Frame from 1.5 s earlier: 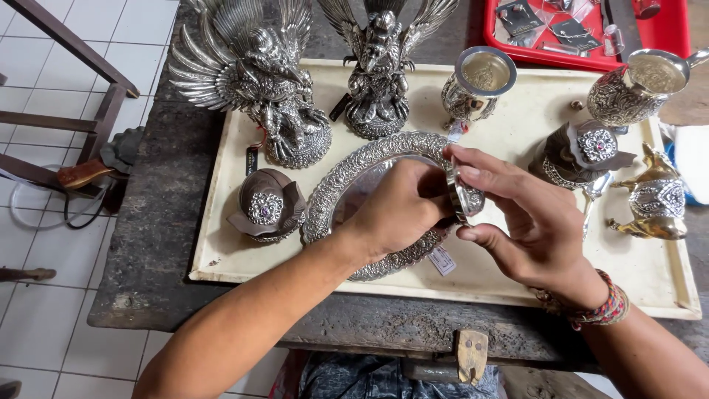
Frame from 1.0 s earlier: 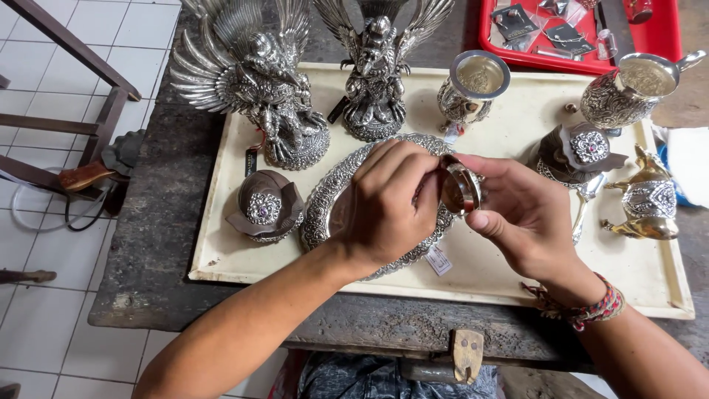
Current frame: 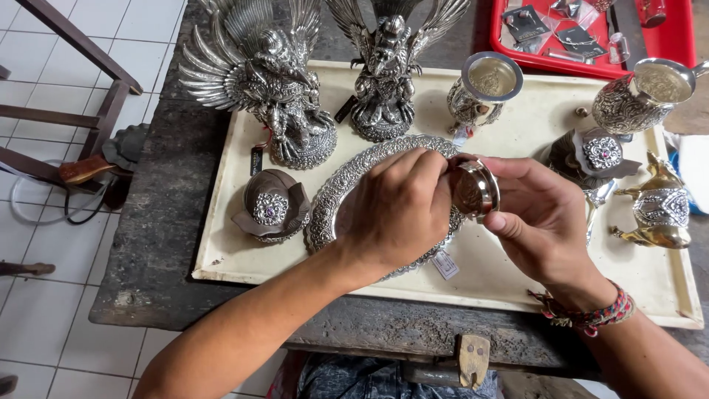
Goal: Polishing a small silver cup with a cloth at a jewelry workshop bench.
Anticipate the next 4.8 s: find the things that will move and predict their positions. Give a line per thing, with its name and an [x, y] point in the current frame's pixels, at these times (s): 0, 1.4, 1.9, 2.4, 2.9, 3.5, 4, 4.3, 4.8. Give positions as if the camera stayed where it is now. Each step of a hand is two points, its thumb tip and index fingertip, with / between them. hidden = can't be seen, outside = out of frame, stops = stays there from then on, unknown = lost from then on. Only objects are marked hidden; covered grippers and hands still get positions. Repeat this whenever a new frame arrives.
round silver lid with knob: [475, 188] [473, 213] [470, 191] [485, 172] [492, 174] [486, 178] [485, 169] [494, 157] [495, 152]
maroon polishing cloth: [453, 165] [436, 177] [462, 169] [460, 150] [464, 156] [441, 167] [456, 166] [469, 168] [466, 163]
left hand: [438, 175]/[434, 186] [484, 184]/[474, 192] [446, 155]/[444, 172] [466, 191]/[459, 210] [469, 169]/[474, 156] [471, 174]/[470, 134] [462, 163]/[452, 158] [457, 168]/[469, 147] [452, 161]/[462, 147]
right hand: [488, 223]/[479, 167] [487, 210]/[452, 189] [489, 209]/[471, 169] [498, 204]/[495, 150] [468, 216]/[503, 138] [459, 216]/[501, 139] [475, 205]/[504, 137] [480, 186]/[505, 138] [493, 176]/[497, 158]

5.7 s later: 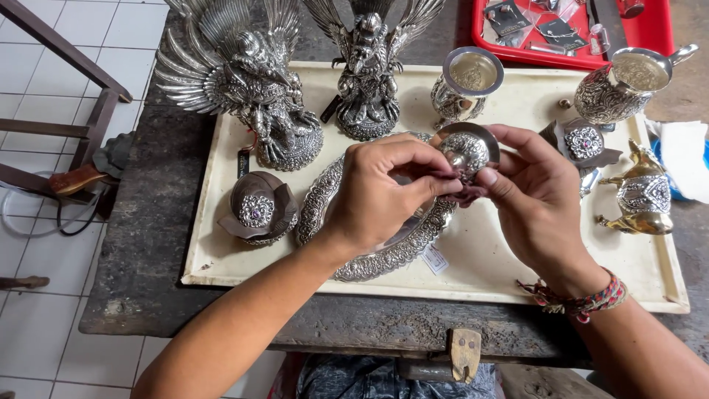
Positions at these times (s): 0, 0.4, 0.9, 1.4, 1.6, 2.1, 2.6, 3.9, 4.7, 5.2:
round silver lid with knob: [464, 153] [473, 148] [460, 157] [450, 160] [461, 161] [452, 185] [456, 185] [616, 247] [600, 252] [600, 252]
maroon polishing cloth: [463, 191] [460, 189] [447, 186] [450, 192] [449, 193] [440, 187] [436, 175] [422, 166] [416, 160] [422, 163]
left hand: [459, 189]/[453, 171] [449, 176]/[449, 170] [446, 173]/[438, 140] [461, 185]/[440, 148] [451, 187]/[446, 151] [456, 181]/[426, 174] [444, 173]/[427, 170] [432, 152]/[424, 163] [427, 141]/[421, 156] [435, 150]/[431, 149]
right hand: [483, 176]/[485, 133] [489, 167]/[493, 127] [478, 176]/[479, 133] [469, 183]/[469, 147] [476, 183]/[476, 149] [458, 202]/[452, 169] [475, 190]/[470, 166] [673, 263]/[669, 235] [668, 277]/[671, 271] [475, 132]/[528, 29]

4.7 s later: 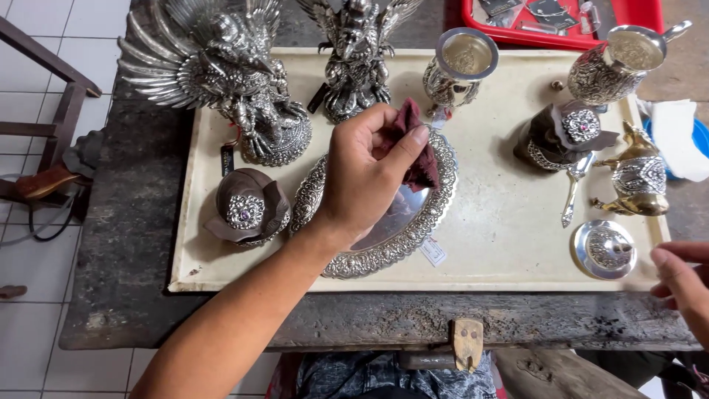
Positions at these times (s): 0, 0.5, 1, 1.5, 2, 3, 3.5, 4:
maroon polishing cloth: [414, 150] [420, 153] [421, 154] [414, 143] [424, 140] [433, 149] [417, 160] [419, 153]
small ornate silver cup: [460, 68] [460, 68] [458, 70] [465, 115] [464, 137] [468, 131] [467, 140] [469, 142]
left hand: [426, 129]/[419, 145] [433, 138]/[429, 137] [437, 136]/[432, 126] [417, 124]/[413, 108] [418, 131]/[418, 127] [435, 151]/[426, 134] [429, 142]/[425, 114] [427, 145]/[425, 108]
right hand: [658, 254]/[660, 248] [473, 117]/[527, 6] [435, 110]/[485, 42] [445, 141]/[481, 74] [450, 164]/[472, 101] [443, 154]/[477, 97] [448, 169]/[465, 103] [452, 184]/[461, 107]

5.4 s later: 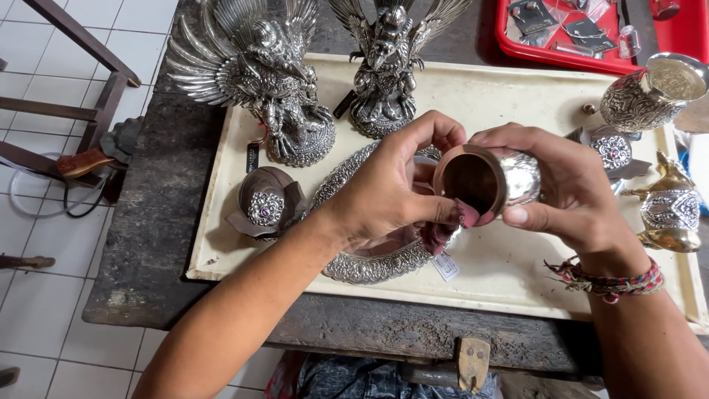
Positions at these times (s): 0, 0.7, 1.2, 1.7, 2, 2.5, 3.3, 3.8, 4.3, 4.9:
maroon polishing cloth: [449, 224] [459, 220] [440, 191] [450, 201] [454, 175] [440, 171] [447, 185] [462, 165] [471, 199] [455, 172]
small ornate silver cup: [489, 184] [465, 181] [474, 183] [491, 168] [504, 156] [505, 147] [506, 172] [470, 198] [490, 166] [495, 183]
left hand: [469, 217]/[461, 154] [482, 204]/[450, 162] [446, 145]/[436, 160] [455, 169]/[441, 158] [437, 147]/[442, 138] [449, 172]/[438, 145] [456, 173]/[447, 164] [457, 170]/[418, 168] [482, 218]/[454, 155] [458, 166]/[437, 175]
right hand: [505, 216]/[482, 144] [474, 221]/[465, 148] [468, 220]/[458, 147] [502, 205]/[497, 129] [511, 198]/[514, 119] [511, 190]/[517, 110] [525, 202]/[504, 131] [471, 227]/[452, 154] [502, 202]/[483, 137] [523, 209]/[487, 143]

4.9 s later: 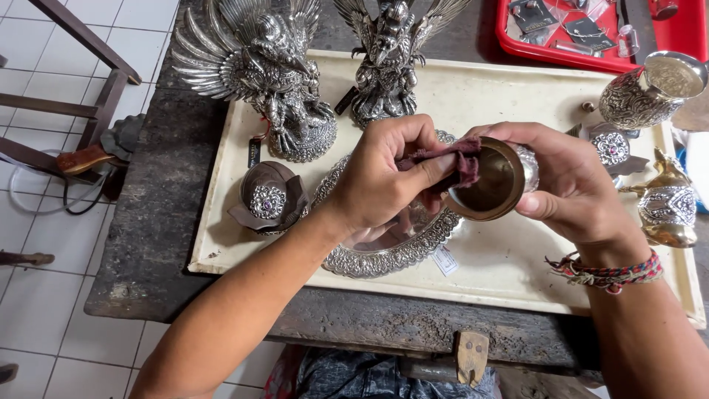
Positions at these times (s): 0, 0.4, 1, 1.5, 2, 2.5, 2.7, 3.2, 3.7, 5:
maroon polishing cloth: [453, 166] [462, 185] [483, 199] [451, 171] [433, 159] [445, 154] [461, 170] [435, 164] [457, 172] [458, 168]
small ornate silver cup: [493, 177] [500, 173] [476, 168] [474, 181] [466, 175] [494, 149] [498, 147] [476, 176] [481, 182] [481, 179]
left hand: [457, 161]/[436, 169] [463, 198]/[444, 169] [486, 211]/[437, 163] [454, 157]/[413, 165] [436, 127]/[411, 156] [446, 153]/[439, 138] [462, 170]/[443, 152] [445, 145]/[440, 145] [461, 185]/[419, 161] [450, 157]/[423, 170]
right hand: [521, 203]/[485, 138] [530, 200]/[496, 133] [484, 198]/[471, 134] [457, 215]/[447, 142] [459, 213]/[453, 138] [493, 188]/[495, 111] [502, 186]/[502, 110] [475, 209]/[467, 138] [464, 213]/[451, 147] [493, 212]/[478, 144]

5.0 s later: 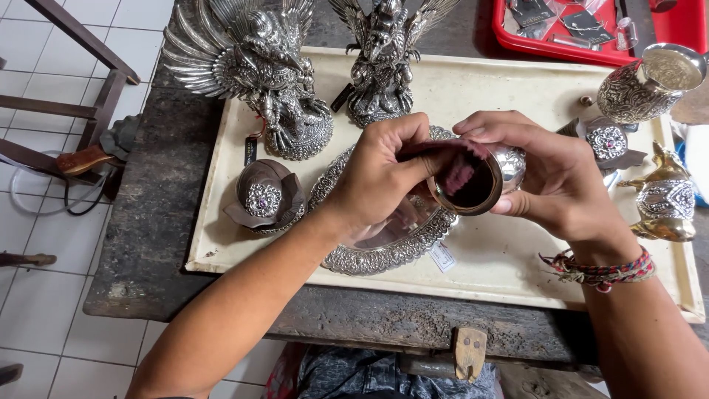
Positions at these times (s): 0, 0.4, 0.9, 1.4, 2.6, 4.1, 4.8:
maroon polishing cloth: [454, 164] [429, 175] [463, 157] [457, 163] [449, 165] [451, 202] [434, 173]
small ornate silver cup: [477, 175] [478, 181] [498, 167] [498, 167] [476, 175] [483, 165] [480, 174]
left hand: [446, 153]/[419, 166] [462, 210]/[425, 169] [452, 166]/[438, 164] [453, 158]/[432, 163] [446, 144]/[412, 164] [481, 206]/[440, 160] [449, 149]/[432, 164]
right hand: [490, 207]/[474, 140] [490, 212]/[471, 147] [513, 203]/[495, 128] [509, 203]/[494, 129] [462, 211]/[458, 141] [489, 207]/[481, 133] [489, 215]/[477, 139]

